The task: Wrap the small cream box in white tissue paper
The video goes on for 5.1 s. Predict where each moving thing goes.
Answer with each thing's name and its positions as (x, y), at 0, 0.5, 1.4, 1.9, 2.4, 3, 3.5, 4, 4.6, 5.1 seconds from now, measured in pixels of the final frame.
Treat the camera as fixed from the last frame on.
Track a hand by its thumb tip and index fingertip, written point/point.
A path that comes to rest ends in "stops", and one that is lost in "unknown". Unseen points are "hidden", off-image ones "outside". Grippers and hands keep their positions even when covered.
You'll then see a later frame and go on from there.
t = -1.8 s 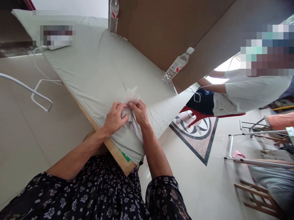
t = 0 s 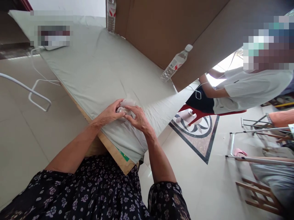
left hand: (126, 113)/(126, 101) (126, 112)/(128, 106) (124, 111)/(123, 101) (125, 110)/(123, 98) (123, 106)/(123, 98) (122, 106)/(124, 99) (118, 106)/(121, 100) (111, 101)/(113, 97) (119, 111)/(119, 100) (126, 115)/(122, 99)
right hand: (123, 116)/(122, 107) (124, 118)/(132, 99) (128, 107)/(129, 99) (125, 104)/(126, 97) (126, 105)/(126, 100) (122, 119)/(121, 113) (120, 120)/(118, 114) (133, 114)/(133, 111) (124, 112)/(123, 110) (129, 96)/(127, 98)

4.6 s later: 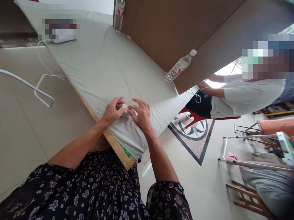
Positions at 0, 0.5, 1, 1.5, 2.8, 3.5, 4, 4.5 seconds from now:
white tissue paper: (125, 109) (127, 107) (131, 104) (132, 102) (132, 99) (131, 103) stops
small cream box: (125, 109) (125, 112) (126, 114) (131, 105) (131, 105) (131, 105) (158, 107) (157, 106)
left hand: (124, 109)/(124, 98) (130, 113)/(126, 97) (128, 106)/(129, 100) (124, 101)/(124, 97) (123, 93)/(121, 85) (124, 118)/(126, 101) (125, 116)/(126, 99) (124, 116)/(124, 98)
right hand: (128, 110)/(127, 108) (134, 94)/(132, 97) (144, 76)/(142, 79) (139, 99)/(138, 102) (144, 99)/(145, 95) (132, 112)/(133, 103) (156, 107)/(160, 102) (133, 111)/(136, 103)

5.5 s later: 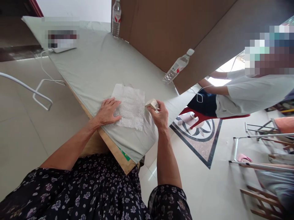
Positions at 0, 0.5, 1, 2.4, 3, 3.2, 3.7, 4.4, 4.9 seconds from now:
white tissue paper: (129, 106) (129, 106) (129, 106) (131, 98) (131, 98) (131, 101) (132, 99) (127, 99) (128, 97)
small cream box: (153, 105) (129, 107) (129, 108) (129, 108) (129, 108) (129, 108) (129, 108) hidden hidden
left hand: (119, 117)/(121, 103) (119, 116)/(121, 102) (119, 116)/(121, 102) (129, 105)/(125, 106) (129, 106)/(126, 107) (129, 106)/(126, 107) (125, 105)/(124, 106) (116, 104)/(110, 98) (114, 105)/(112, 106)
right hand: (147, 107)/(151, 102) (125, 111)/(127, 102) (129, 116)/(131, 106) (130, 104)/(129, 106) (131, 104)/(130, 107) (140, 104)/(138, 104) (130, 112)/(126, 108) (126, 111)/(126, 108) (128, 109)/(126, 108)

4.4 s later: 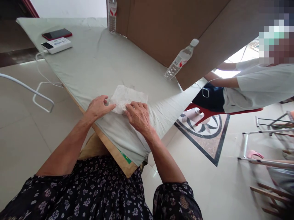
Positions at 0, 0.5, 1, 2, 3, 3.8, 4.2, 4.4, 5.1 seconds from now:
white tissue paper: (127, 99) (128, 96) (128, 97) (135, 97) (135, 101) (137, 102) (136, 102) (135, 101) (133, 100)
left hand: (116, 104)/(109, 98) (113, 105)/(111, 107) (119, 105)/(117, 106) (126, 109)/(128, 110) (127, 110)/(129, 110) (128, 111)/(133, 108) (127, 110)/(134, 101) (127, 111)/(132, 97) (127, 111)/(131, 109)
right hand: (127, 111)/(126, 108) (128, 109)/(126, 108) (128, 109)/(126, 109) (132, 110)/(127, 110) (137, 108)/(146, 99) (140, 107)/(146, 99) (135, 104)/(141, 97) (133, 103)/(140, 95) (133, 111)/(135, 99)

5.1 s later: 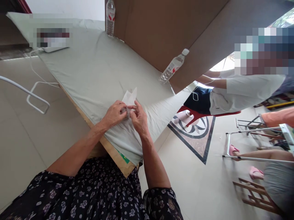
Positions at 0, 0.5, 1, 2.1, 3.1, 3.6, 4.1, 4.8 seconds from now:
white tissue paper: (130, 101) (129, 101) (129, 102) (129, 99) (129, 99) (127, 103) (128, 112) (127, 108)
left hand: (125, 112)/(128, 109) (124, 112)/(126, 105) (125, 110)/(126, 103) (126, 111)/(130, 107) (125, 111)/(129, 107) (124, 110)/(120, 99) (127, 112)/(125, 107) (126, 111)/(127, 107)
right hand: (130, 112)/(132, 100) (128, 113)/(129, 99) (134, 109)/(136, 99) (129, 101)/(130, 102) (128, 98)/(128, 97) (126, 101)/(127, 101) (128, 110)/(126, 109) (126, 109)/(126, 107)

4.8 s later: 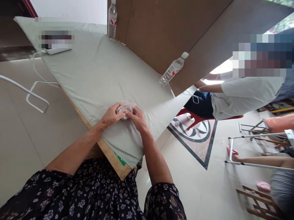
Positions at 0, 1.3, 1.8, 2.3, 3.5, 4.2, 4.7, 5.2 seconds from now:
left hand: (125, 113)/(126, 108) (126, 114)/(124, 107) (126, 114)/(125, 108) (126, 113)/(125, 109) (126, 111)/(123, 100) (125, 113)/(123, 100) (125, 112)/(124, 100) (125, 111)/(126, 102)
right hand: (125, 110)/(125, 108) (128, 107)/(126, 111) (131, 106)/(132, 104) (128, 105)/(128, 105) (126, 111)/(125, 107) (127, 104)/(126, 108) (125, 103)/(125, 107) (124, 103)/(125, 107)

